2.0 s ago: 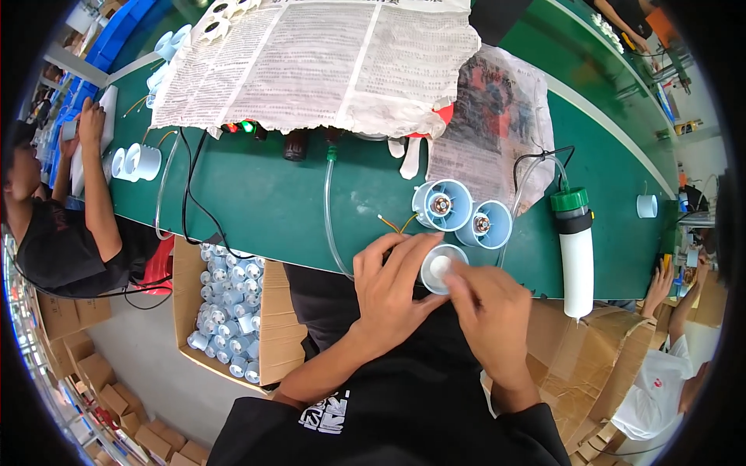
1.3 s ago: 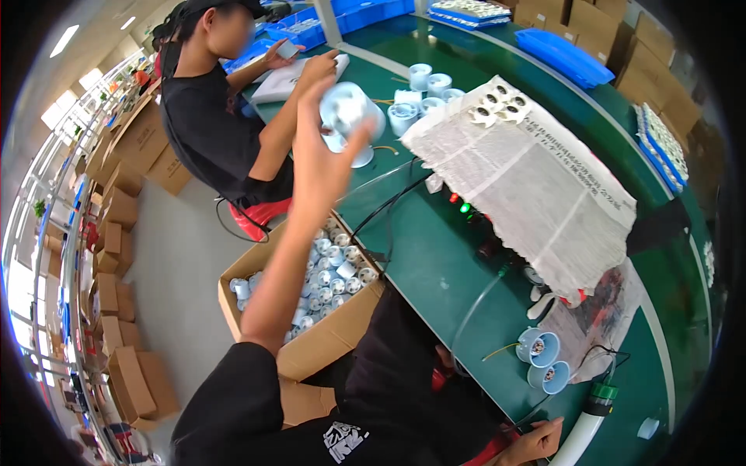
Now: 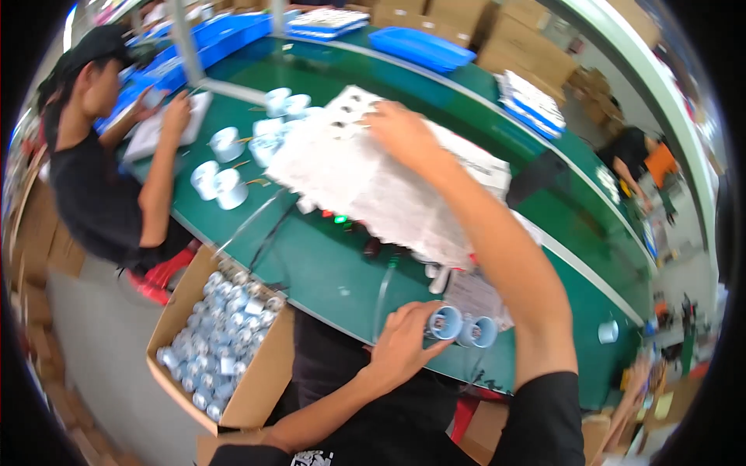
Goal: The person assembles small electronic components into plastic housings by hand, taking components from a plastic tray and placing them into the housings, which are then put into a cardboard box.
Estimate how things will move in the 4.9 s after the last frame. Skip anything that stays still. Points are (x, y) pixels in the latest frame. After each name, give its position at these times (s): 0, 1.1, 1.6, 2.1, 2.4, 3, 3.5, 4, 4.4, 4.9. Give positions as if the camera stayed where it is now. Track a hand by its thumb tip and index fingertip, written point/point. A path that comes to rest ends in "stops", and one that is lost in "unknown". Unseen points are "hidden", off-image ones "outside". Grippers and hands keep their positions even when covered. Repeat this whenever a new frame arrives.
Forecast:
light blue fan housing: (442, 323) (446, 345) (441, 348) (442, 350) (444, 351) (443, 350) (358, 297) (224, 89) (229, 104) (237, 126)
white fan impeller: hidden (471, 327) (469, 360) (444, 345) (445, 348) (443, 345) (354, 298) (223, 83) hidden hidden
left hand: (446, 341)/(434, 304) (445, 362)/(450, 320) (437, 363)/(444, 321) (437, 364)/(445, 323) (438, 363)/(445, 323) (441, 360)/(444, 323) (371, 336)/(341, 259) (236, 92)/(213, 77) (217, 106)/(206, 90) (479, 354)/(477, 306)
right hand: (369, 132)/(363, 126) (476, 346)/(473, 343) (471, 374)/(473, 371) (461, 350)/(465, 346) (462, 357)/(461, 354) (482, 360)/(481, 382) (515, 362)/(497, 378) (500, 358)/(487, 374) (493, 357)/(481, 373) (586, 337)/(554, 357)

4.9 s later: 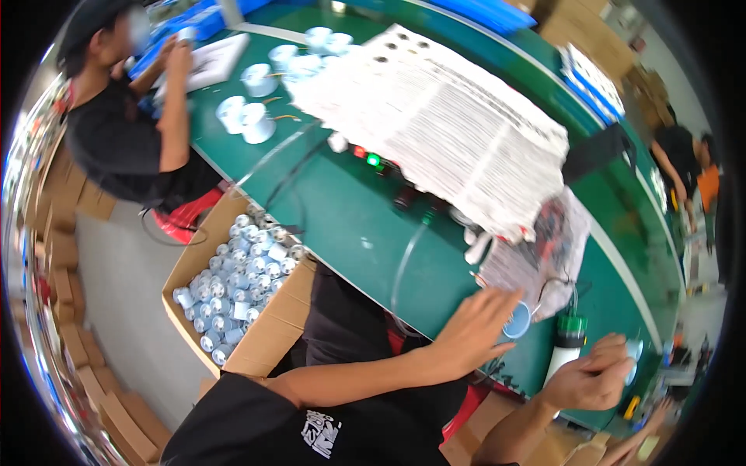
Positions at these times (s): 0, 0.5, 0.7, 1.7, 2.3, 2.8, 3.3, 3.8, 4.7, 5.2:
light blue fan housing: (514, 318) (493, 308) (490, 312) (457, 319) (472, 322) (475, 320) (409, 294) (337, 197) (263, 95) (263, 95)
light blue fan housing: (626, 368) (626, 368) (626, 368) (626, 368) (626, 368) (626, 368) (626, 368) (626, 368) (626, 368) (644, 303)
light blue fan housing: (632, 346) (632, 346) (632, 346) (632, 346) (632, 346) (632, 346) (632, 346) (632, 346) (632, 346) (651, 290)
white fan impeller: hidden hidden (377, 63) (465, 317) (475, 319) (476, 317) (407, 293) hidden hidden hidden
left hand: (507, 345)/(518, 290) (489, 329)/(493, 288) (488, 331)/(493, 289) (462, 336)/(474, 294) (465, 339)/(483, 295) (475, 335)/(488, 295) (429, 330)/(421, 287) (273, 96)/(258, 74) (446, 362)/(456, 354) (451, 362)/(462, 340)
right hand: (625, 361)/(585, 373) (391, 77)/(386, 72) (390, 80)/(386, 78) (484, 323)/(483, 320) (481, 333)/(487, 330) (520, 344)/(506, 365) (534, 352)/(515, 366) (513, 354)/(500, 369) (628, 355)/(629, 361) (657, 303)/(668, 286)

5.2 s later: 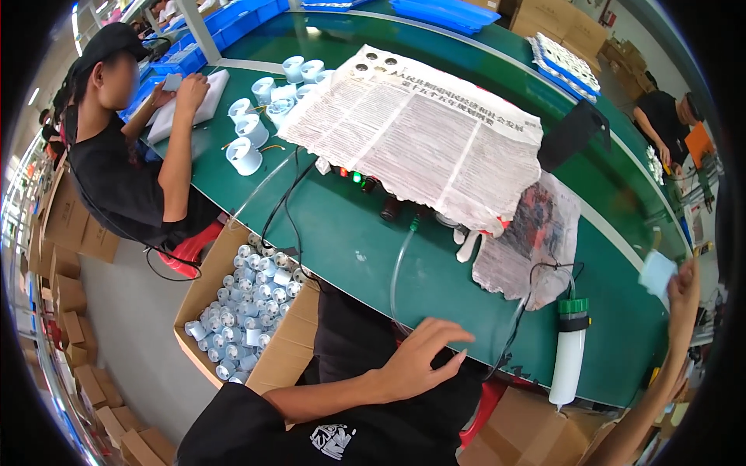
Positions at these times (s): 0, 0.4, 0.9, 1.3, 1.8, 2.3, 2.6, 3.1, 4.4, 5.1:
light blue fan housing: (655, 280) (464, 312) (446, 318) (441, 316) (450, 308) (449, 294) (454, 294) (452, 290) (467, 302) (469, 302)
light blue fan housing: (660, 266) (513, 301) (500, 295) stops
light blue fan housing: hidden (641, 345) (641, 345) (641, 345) (637, 353) (516, 358) (479, 327) (474, 324) (482, 334) (483, 334)
white glue dispenser with green cap: (569, 352) (569, 352) (572, 344) (571, 341) (571, 341) (571, 341) (571, 341) (571, 339) (555, 324) (553, 328)
left hand: (458, 360)/(466, 338) (466, 344)/(447, 276) (459, 334)/(460, 289) (456, 332)/(455, 288) (456, 326)/(459, 285) (446, 318)/(444, 265) (449, 323)/(444, 270) (461, 359)/(434, 267) (477, 349)/(482, 311) (478, 349)/(484, 310)
right hand: (668, 277)/(676, 257) (495, 322)/(498, 303) (551, 331)/(596, 319) (580, 325)/(615, 312) (646, 345)/(654, 343) (514, 388)/(542, 344) (461, 354)/(482, 321) (558, 341)/(603, 325) (609, 371)/(628, 271) (609, 396)/(615, 281)

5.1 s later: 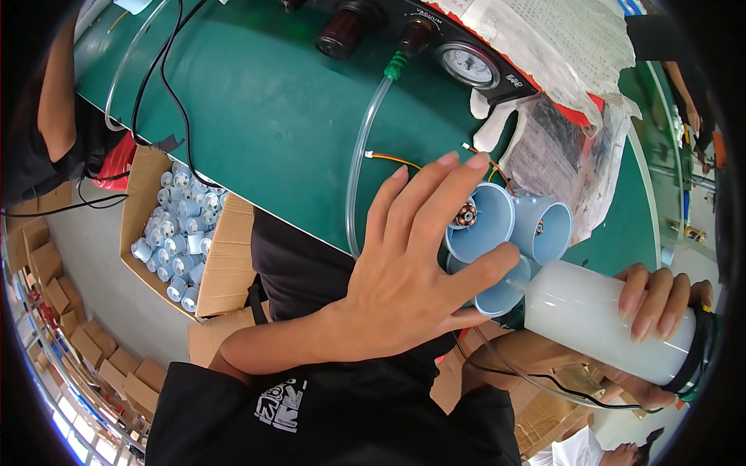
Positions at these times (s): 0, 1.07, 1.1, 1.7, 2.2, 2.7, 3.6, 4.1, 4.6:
light blue fan housing: (478, 221) (468, 229) (468, 229) (468, 229) (463, 226) (470, 226) (484, 225) stops
white glue dispenser with green cap: (614, 326) (642, 301) (642, 299) (639, 292) (636, 292) (635, 294) (623, 276) (622, 270) (622, 266)
right hand: (630, 436)/(700, 297) (675, 385)/(702, 285) (673, 389)/(701, 284) (668, 393)/(700, 279) (666, 400)/(699, 281) (661, 406)/(702, 279) (674, 405)/(714, 253) unknown

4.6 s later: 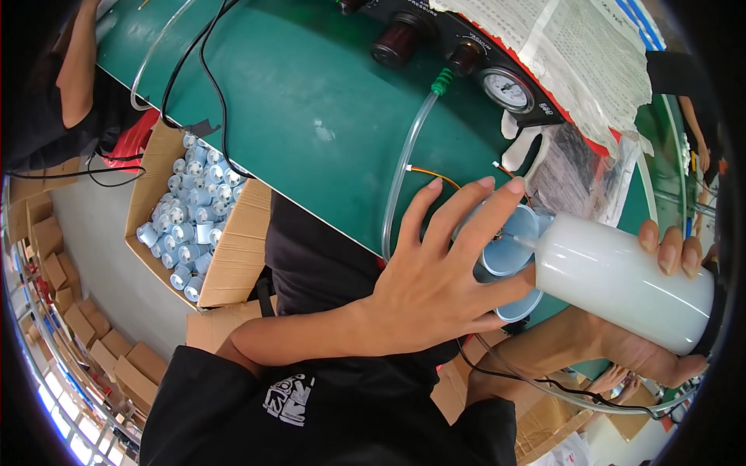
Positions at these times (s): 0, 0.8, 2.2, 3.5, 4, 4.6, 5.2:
light blue fan housing: (506, 238) hidden (478, 218) (495, 205) (478, 213) (484, 244) (483, 279)
light blue fan housing: (516, 302) hidden (514, 276) (516, 288) stops
white fan impeller: hidden hidden hidden outside (506, 146) (491, 258) (491, 287)
white glue dispenser with green cap: (626, 282) (626, 284) (615, 294) hidden (602, 310) stops
right hand: (675, 394)/(694, 277) (678, 399)/(696, 275) (593, 271)/(629, 275) outside (544, 218)/(558, 206) (526, 271)/(521, 262) (549, 323)/(547, 319)

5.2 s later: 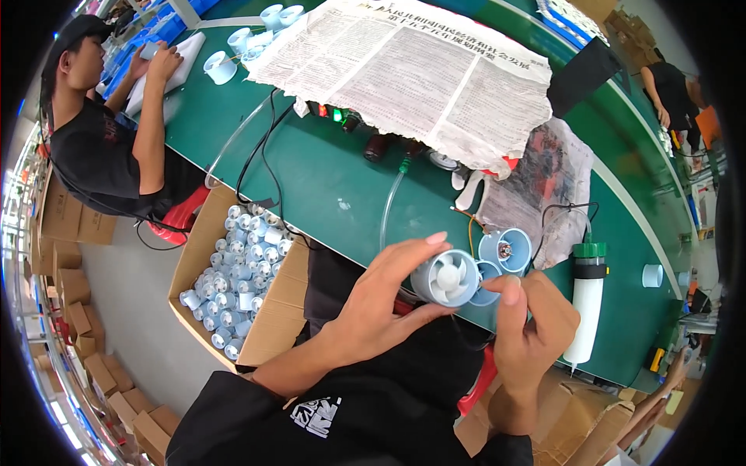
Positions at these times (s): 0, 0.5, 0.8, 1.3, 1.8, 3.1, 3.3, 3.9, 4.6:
light blue fan housing: (446, 277) (416, 257) (258, 128) (207, 90) (207, 90) (207, 90) (207, 90) hidden hidden
light blue fan housing: (484, 283) (484, 283) (484, 283) (484, 283) (484, 283) (461, 297) (460, 295) (461, 290) (214, 108)
white fan impeller: (449, 277) (417, 256) (257, 124) (203, 85) (203, 85) hidden hidden hidden hidden
white fan impeller: outside outside outside outside (376, 4) (475, 303) (465, 291) (462, 288) (216, 107)
left hand: (444, 305)/(440, 236) (423, 286)/(423, 244) (272, 153)/(256, 141) (216, 109)/(213, 92) (469, 321)/(465, 244) (451, 321)/(466, 265) (451, 319)/(466, 265) (454, 314)/(468, 263) (230, 114)/(203, 102)
right hand: (489, 286)/(490, 286) (568, 301)/(533, 322) (583, 314)/(554, 335) (625, 256)/(592, 286) (398, 20)/(384, 16) (489, 320)/(490, 320) (477, 305)/(479, 307) (506, 311)/(509, 341) (505, 313)/(502, 336)

